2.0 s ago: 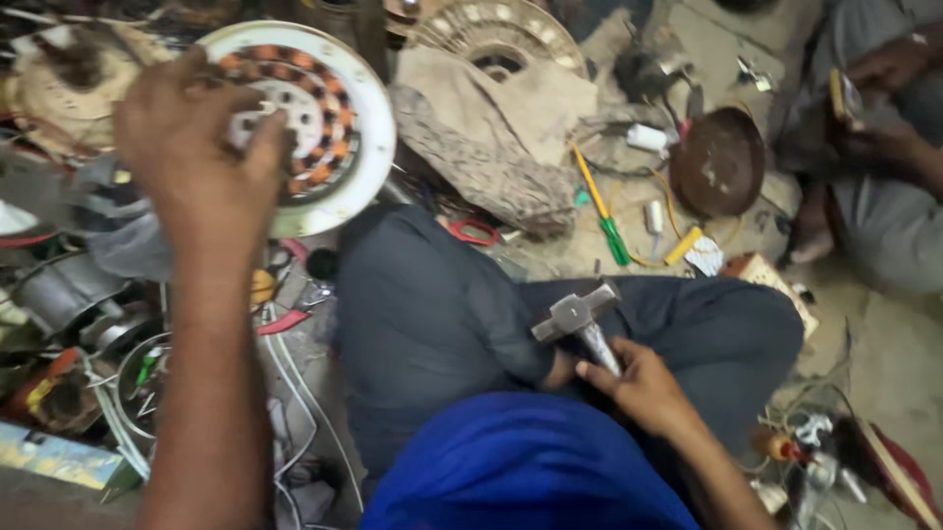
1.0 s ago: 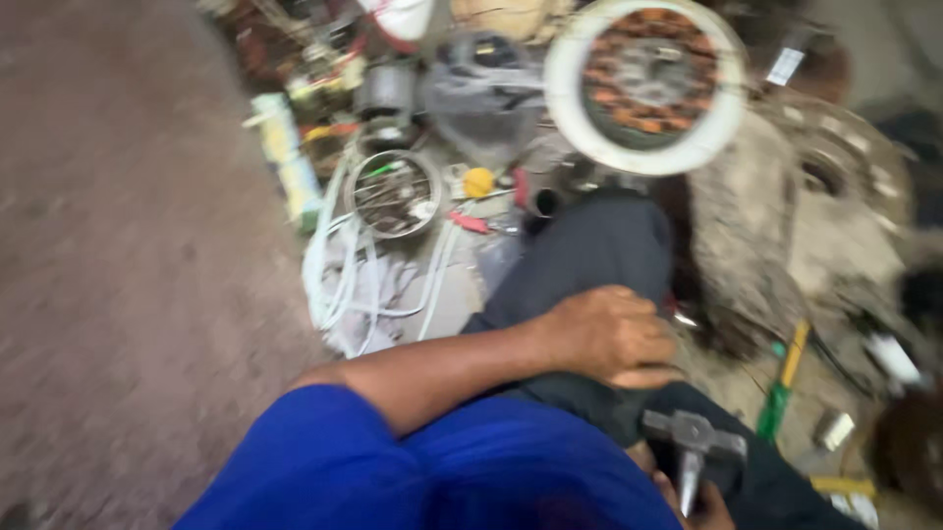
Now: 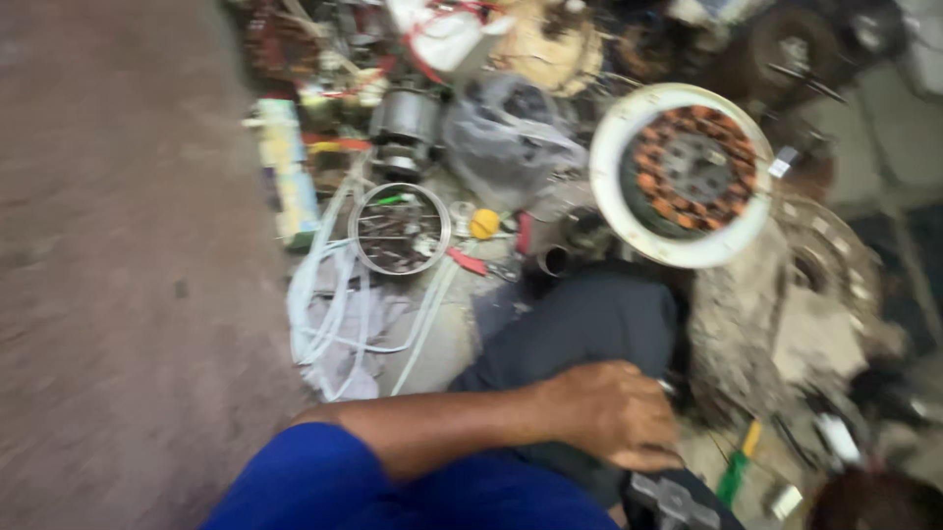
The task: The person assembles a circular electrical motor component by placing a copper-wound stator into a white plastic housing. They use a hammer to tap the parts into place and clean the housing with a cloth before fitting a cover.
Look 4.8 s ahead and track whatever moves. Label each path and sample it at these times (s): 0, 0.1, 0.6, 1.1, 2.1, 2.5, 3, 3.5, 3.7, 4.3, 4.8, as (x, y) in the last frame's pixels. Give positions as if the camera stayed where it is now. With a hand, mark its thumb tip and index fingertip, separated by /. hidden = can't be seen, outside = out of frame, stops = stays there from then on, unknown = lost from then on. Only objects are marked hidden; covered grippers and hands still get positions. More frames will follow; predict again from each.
steel hammer: (678, 503) (669, 509) outside outside outside outside outside (678, 504) (662, 495) (672, 501) (677, 506)
tubular hex socket wrench: hidden hidden hidden hidden hidden outside (819, 470) (848, 57) (880, 96) (850, 118) (824, 116)
left hand: (673, 469)/(651, 442) (672, 460)/(648, 432) (732, 484)/(706, 455) (749, 529)/(739, 511) outside outside (764, 443)/(817, 417) (864, 108)/(876, 73) (880, 135)/(899, 101) (842, 159)/(865, 121) (860, 138)/(806, 157)
right hand: (622, 487)/(636, 497) (631, 498)/(645, 509) outside outside outside outside (816, 466)/(876, 445) (684, 514)/(720, 499) (670, 510)/(703, 494) (672, 512)/(710, 513) (663, 522)/(688, 514)

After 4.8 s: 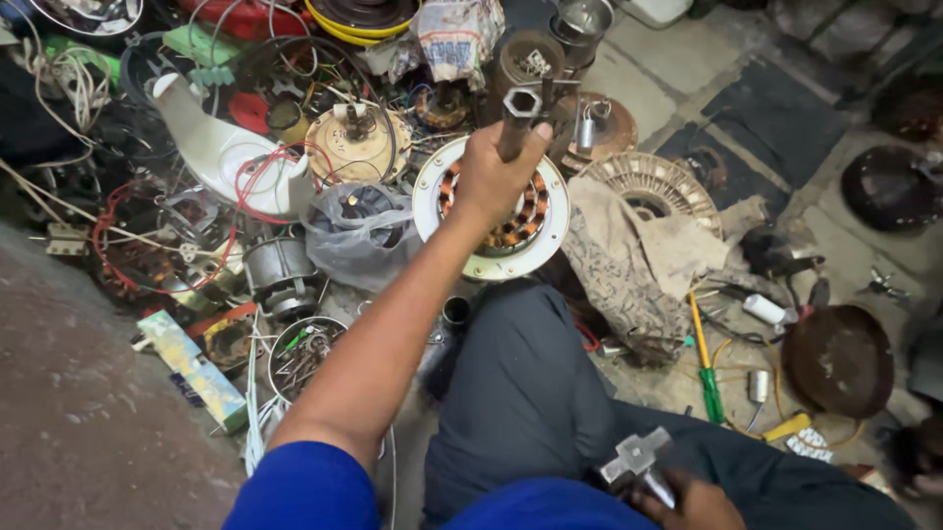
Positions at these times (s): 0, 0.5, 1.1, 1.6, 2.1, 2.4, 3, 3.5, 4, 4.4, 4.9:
steel hammer: (645, 468) (741, 74) hidden hidden hidden outside outside outside (792, 185) (684, 434) (648, 463)
tubular hex socket wrench: (516, 127) (536, 135) (549, 133) (547, 134) (547, 131) (535, 137) (544, 138) (533, 148) (484, 93) (609, 486) (577, 482)
left hand: (548, 131)/(527, 160) (551, 141)/(548, 151) (551, 145)/(546, 154) (550, 147)/(542, 154) (548, 146)/(542, 153) (543, 148)/(539, 157) (545, 154)/(539, 161) (536, 166)/(530, 177) (528, 126)/(522, 139) (583, 483)/(581, 472) (532, 251)/(525, 167)
right hand: (638, 493)/(657, 470) (690, 169)/(719, 143) (719, 56)/outside (688, 75)/(678, 4) (680, 99)/(670, 29) (680, 90)/(670, 14) (670, 108)/(658, 34) (708, 109)/(715, 53) (746, 243)/(761, 214) (679, 469)/(706, 443) (661, 504)/(680, 470)

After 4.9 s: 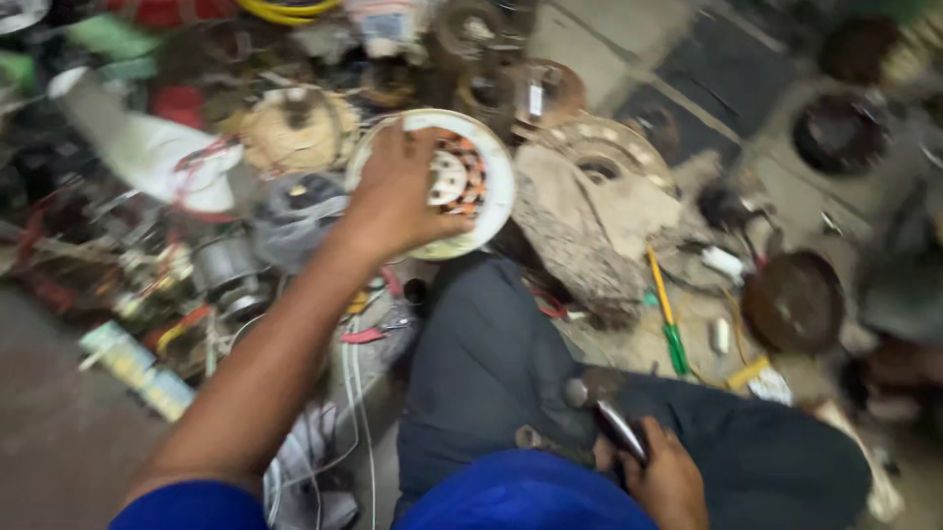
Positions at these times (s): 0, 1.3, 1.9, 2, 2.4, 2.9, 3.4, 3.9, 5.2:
steel hammer: (611, 417) (624, 465) stops
patterned beige rag: (592, 228) (624, 215) (562, 232) (561, 233) (559, 179) (576, 179) (591, 176) (583, 187) (583, 187)
white round motor cover: hidden outside outside outside (845, 522) outside (862, 373) (765, 322) (679, 292)
shiny purple ring: hidden outside outside outside (845, 523) outside (864, 371) (759, 319) hidden
copper-wound stator: (439, 175) hidden hidden hidden (416, 161) stops
left hand: (470, 226)/(451, 138) (626, 268)/(631, 252) (566, 219)/(582, 211) (562, 229)/(574, 208) (559, 199)/(562, 171) (586, 160)/(587, 137) (645, 234)/(651, 193) (687, 317)/(680, 289) (628, 263)/(646, 275)
right hand: (626, 453)/(640, 418) (650, 295)/(658, 274) outside outside (816, 529)/outside outside (910, 410)/(925, 411) (784, 343)/(806, 336) (716, 314)/(698, 332)

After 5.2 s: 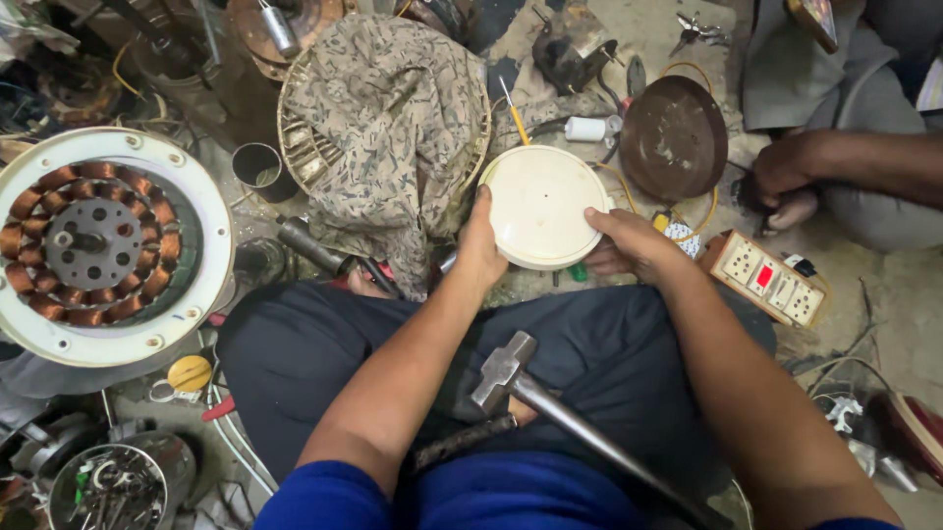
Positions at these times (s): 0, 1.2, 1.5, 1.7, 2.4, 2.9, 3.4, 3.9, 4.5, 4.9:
patterned beige rag: (386, 135) (386, 135) (386, 135) (386, 135) (386, 135) (386, 135) (386, 135) (386, 135) (419, 187) (468, 199)
white round motor cover: (542, 206) (566, 184) (633, 146) (634, 184) outside (732, 356) (730, 355) (488, 239) (286, 39) (310, 78)
shiny purple ring: hidden (550, 252) (546, 220) (541, 213) (581, 224) (467, 283) (313, 426) (274, 459) stops
left hand: (485, 190)/(513, 190) (515, 169)/(531, 174) (478, 152)/(525, 175) (486, 155)/(537, 171) (503, 168)/(520, 199) (397, 241)/(400, 274) (283, 357)/(255, 365) (376, 298)/(410, 275) (279, 70)/(289, 51) (298, 90)/(312, 84)
right hand: (591, 210)/(585, 230) (638, 179)/(613, 175) (721, 169)/(690, 142) (712, 221)/(690, 194) outside (722, 456)/(712, 425) (742, 459)/(729, 420) (563, 320)/(537, 303) (381, 233)/(385, 239) (483, 202)/(501, 174)

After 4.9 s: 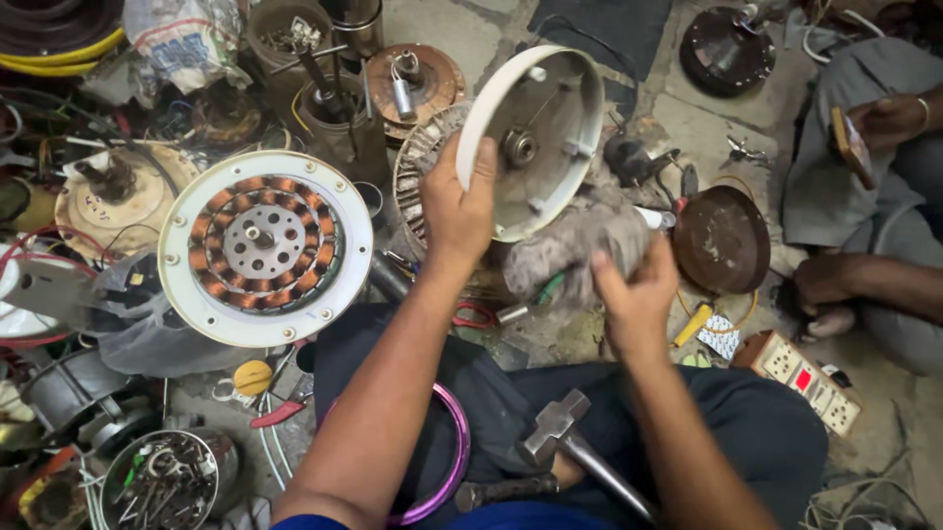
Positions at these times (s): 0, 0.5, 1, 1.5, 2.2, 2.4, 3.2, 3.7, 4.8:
patterned beige rag: (575, 253) (570, 165) (545, 235) (563, 144) (552, 217) (582, 173) (582, 201) (561, 234) (651, 201)
white round motor cover: (530, 143) (531, 148) (542, 158) (545, 146) (536, 153) (537, 154) (525, 158) (555, 168) (505, 119)
left hand: (486, 147)/(484, 143) (504, 156)/(501, 157) (508, 160)/(506, 164) (519, 163)/(517, 158) (489, 150)/(495, 159) (491, 153)/(495, 157) (474, 154)/(478, 145) (507, 156)/(511, 154) (445, 150)/(461, 140)
right hand: (594, 257)/(610, 236) (517, 205)/(512, 182) (530, 212)/(534, 180) (540, 165)/(545, 155) (564, 181)/(570, 160) (540, 200)/(547, 188) (607, 160)/(617, 144) (572, 173)/(570, 145) (714, 184)/(759, 165)

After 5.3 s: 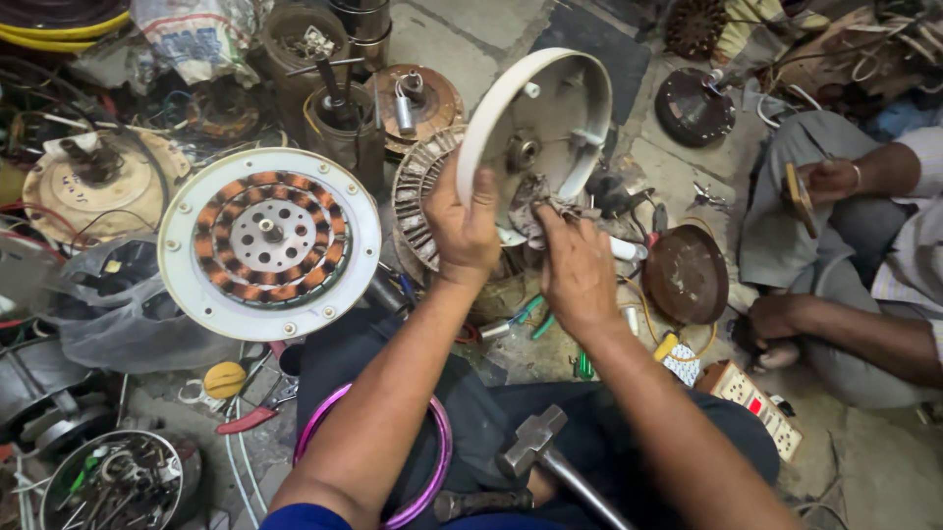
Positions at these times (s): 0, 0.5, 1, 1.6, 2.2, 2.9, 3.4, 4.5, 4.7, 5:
patterned beige rag: (567, 218) (523, 228) (602, 241) (646, 265) (545, 343) (566, 207) (558, 302) (540, 235) (520, 268) (524, 270)
white round motor cover: (535, 143) (541, 154) (536, 143) (509, 135) (506, 130) (526, 148) (505, 125) (556, 163) (561, 172) (571, 188)
left hand: (491, 172)/(476, 140) (496, 170)/(482, 149) (472, 165)/(472, 148) (465, 158)/(453, 134) (458, 154)/(449, 132) (472, 156)/(472, 147) (441, 149)/(446, 133) (512, 175)/(513, 144) (499, 171)/(508, 149) (498, 169)/(510, 153)
right hand: (548, 251)/(538, 208) (542, 253)/(533, 223) (650, 233)/(662, 221) (746, 246)/(751, 242) (569, 324)/(569, 316) (537, 260)/(588, 179) (600, 273)/(597, 274) (571, 155)/(577, 144) (520, 205)/(511, 183) (549, 246)/(528, 222)

